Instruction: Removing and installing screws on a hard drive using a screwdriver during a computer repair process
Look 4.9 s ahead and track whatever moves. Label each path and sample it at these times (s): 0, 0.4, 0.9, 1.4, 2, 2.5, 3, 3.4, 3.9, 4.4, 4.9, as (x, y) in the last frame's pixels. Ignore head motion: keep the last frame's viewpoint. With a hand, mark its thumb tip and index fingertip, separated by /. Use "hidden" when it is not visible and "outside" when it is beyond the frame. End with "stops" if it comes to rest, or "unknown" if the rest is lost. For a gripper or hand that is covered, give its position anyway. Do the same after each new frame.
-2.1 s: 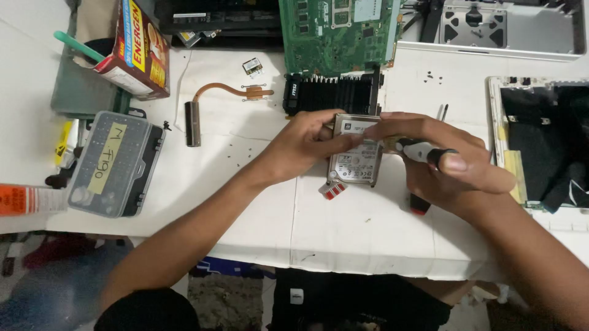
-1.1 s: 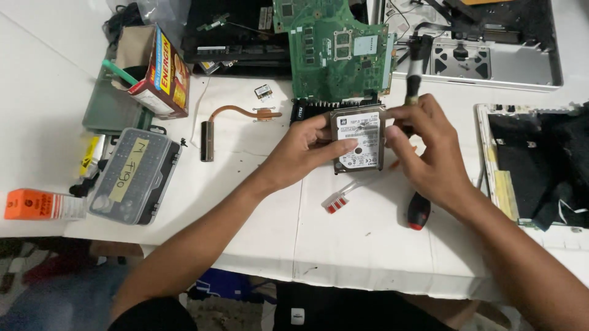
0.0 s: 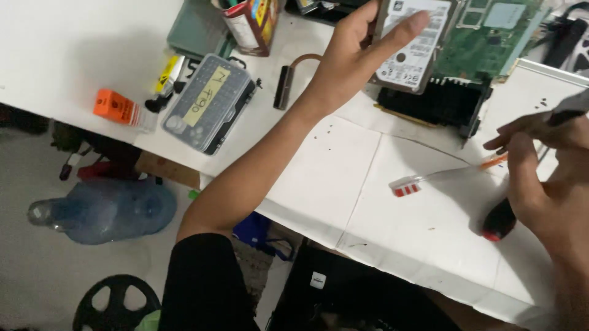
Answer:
silver laptop hard drive: (411, 41) (394, 38) (378, 39) (377, 43) (391, 36) (396, 19) (406, 20) (402, 15) (412, 25) (416, 18) (462, 50)
black and white precision screwdriver: (563, 112) (376, 200) (356, 165) (344, 157) (339, 153) (339, 152) (339, 153) (337, 152) (337, 152) (376, 141) (514, 91)
left hand: (416, 28)/(390, 43) (407, 28)/outside (394, 26)/(361, 35) (390, 31)/(361, 38) (397, 14)/outside (404, 21)/outside (408, 21)/outside (403, 13)/outside (407, 17)/outside (397, 2)/outside (450, 75)/outside
right hand: (520, 136)/(493, 151) (387, 199)/(380, 185) (356, 153)/(345, 135) (348, 140)/(336, 128) (341, 137)/(332, 122) (348, 138)/(336, 119) (348, 138)/(336, 119) (345, 139)/(331, 119) (345, 140)/(332, 118) (377, 136)/(362, 110) (442, 98)/(496, 56)

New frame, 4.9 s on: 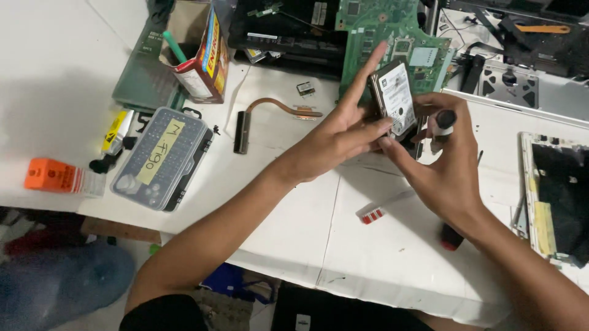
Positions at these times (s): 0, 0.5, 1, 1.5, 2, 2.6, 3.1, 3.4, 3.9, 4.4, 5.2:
silver laptop hard drive: (394, 99) (402, 105) (398, 110) (408, 153) (415, 177) (416, 181) (410, 179) (403, 168) (401, 168) (406, 162) (377, 115)
black and white precision screwdriver: (441, 129) (463, 127) (444, 130) (554, 115) (551, 130) (527, 146) (495, 180) (473, 173) (481, 173) (485, 170) (519, 160)
left hand: (389, 124)/(379, 44) (404, 134)/(399, 46) (395, 121)/(401, 106) (409, 154)/(411, 136) (418, 177)/(423, 166) (419, 181)/(425, 172) (418, 177)/(420, 170) (410, 165)/(414, 162) (409, 165)/(414, 162) (410, 161)/(412, 158) (385, 110)/(384, 99)
right hand: (386, 137)/(421, 101) (406, 138)/(426, 121) (387, 146)/(430, 105) (527, 117)/(514, 86) (538, 143)/outside (494, 154)/(581, 130) (532, 192)/(449, 171) (494, 185)/(431, 155) (516, 186)/(433, 159) (523, 185)/(441, 152) (490, 143)/(478, 183)

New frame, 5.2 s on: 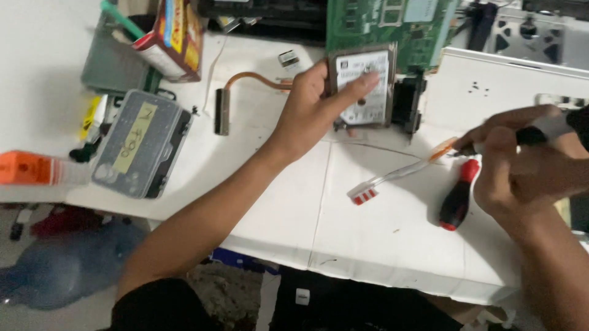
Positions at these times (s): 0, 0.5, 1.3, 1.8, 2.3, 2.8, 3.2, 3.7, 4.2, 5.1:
silver laptop hard drive: (363, 86) (316, 60) (309, 51) (337, 57) (395, 138) (397, 142) (398, 144) (391, 147) (390, 161) (381, 171)
black and white precision screwdriver: (532, 133) (325, 199) (284, 162) (348, 181) (516, 134) (505, 139) (502, 146) (500, 117) (493, 139) (484, 140)
left hand: (370, 81)/(372, 66) (319, 59)/(308, 64) (306, 42)/(305, 16) (340, 58)/(338, 33) (408, 137)/(399, 127) (409, 144)/(398, 133) (409, 147)/(397, 136) (399, 154)/(389, 136) (398, 164)/(396, 142) (394, 164)/(395, 142)
right hand: (496, 115)/(483, 161) (335, 195)/(310, 178) (293, 155)/(287, 145) (370, 174)/(326, 159) (457, 116)/(456, 119) (445, 117)/(448, 120) (444, 119)/(448, 122) (449, 121)/(448, 118) (455, 129)/(450, 127) (445, 137)/(445, 138)

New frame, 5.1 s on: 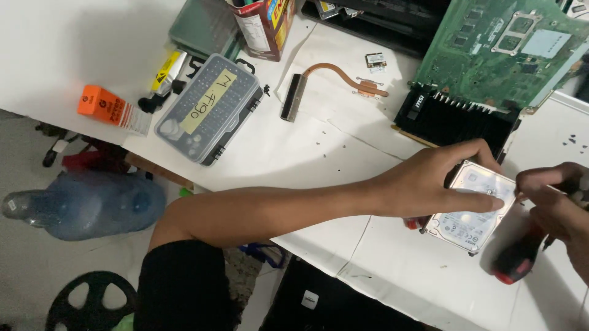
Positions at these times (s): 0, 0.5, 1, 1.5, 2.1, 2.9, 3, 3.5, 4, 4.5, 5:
silver laptop hard drive: (471, 208) (473, 209) (477, 208) (485, 208) (487, 207) (486, 213) (488, 212) (486, 212) (488, 211) (481, 190) (484, 199)
black and white precision screwdriver: (575, 202) (581, 184) (583, 185) outside outside outside outside outside outside outside (565, 146)
left hand: (495, 206)/(493, 182) (498, 205)/(516, 175) (502, 206)/(522, 178) (515, 203)/(531, 178) (517, 204)/(533, 181) (518, 214)/(532, 191) (518, 214)/(533, 191) (517, 212)/(531, 189) (521, 211)/(534, 186) (509, 188)/(528, 160) (515, 197)/(520, 173)
right hand: (527, 188)/(525, 188) (531, 186)/(530, 187) (538, 184)/(537, 191) outside outside outside outside outside outside outside (535, 169)/(529, 158)

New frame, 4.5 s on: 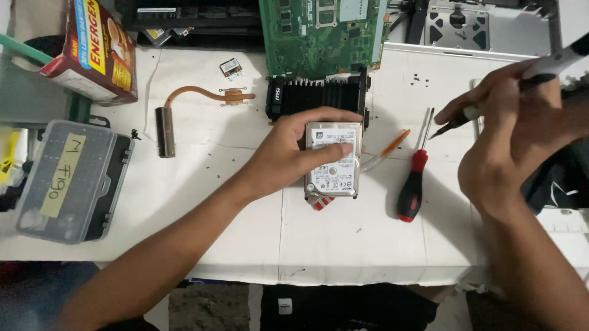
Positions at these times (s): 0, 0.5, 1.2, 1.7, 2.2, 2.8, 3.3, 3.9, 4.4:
silver laptop hard drive: (332, 160) (335, 168) (337, 170) (337, 169) (333, 169) (333, 177) stops
black and white precision screwdriver: (515, 87) (395, 91) (392, 96) (403, 103) (404, 106) (386, 122) (386, 127) (384, 131) (471, 104)
tiny dark screw: hidden hidden hidden (367, 131) (363, 133) (366, 144) (367, 140) (368, 132) hidden
left hand: (348, 151)/(358, 119) (352, 158)/(355, 134) (354, 168)/(359, 134) (353, 165)/(357, 132) (349, 160)/(353, 134) (352, 171)/(355, 144) (351, 173)/(362, 139) (349, 169)/(363, 134) (349, 166)/(364, 131)
right hand: (508, 80)/(500, 84) (383, 119)/(378, 110) (395, 125)/(391, 120) (375, 133)/(373, 128) (374, 136)/(370, 129) (372, 144)/(372, 151) (372, 142)/(374, 146) (375, 136)/(374, 145) (458, 114)/(542, 87)

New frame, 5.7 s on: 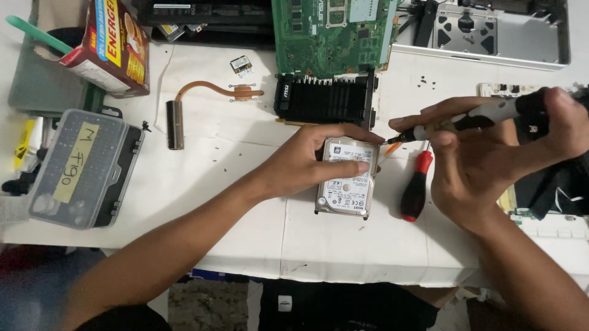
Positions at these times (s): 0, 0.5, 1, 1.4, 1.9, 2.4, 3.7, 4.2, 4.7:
black and white precision screwdriver: (471, 120) (454, 127) (463, 128) (464, 128) (447, 132) (441, 129) (448, 131) (439, 142) (440, 139)
left hand: (366, 170)/(380, 142) (366, 171)/(379, 146) (364, 170)/(378, 141) (364, 172)/(379, 143) (364, 169)/(378, 140) (360, 167)/(374, 139) (361, 161)/(370, 140) stops
right hand: (445, 118)/(533, 108) (425, 133)/(508, 113) (436, 131)/(527, 112) (439, 128)/(529, 116) (421, 133)/(510, 119) (421, 142)/(494, 119) (419, 145)/(494, 123) (408, 130)/(490, 148) (385, 149)/(490, 143)

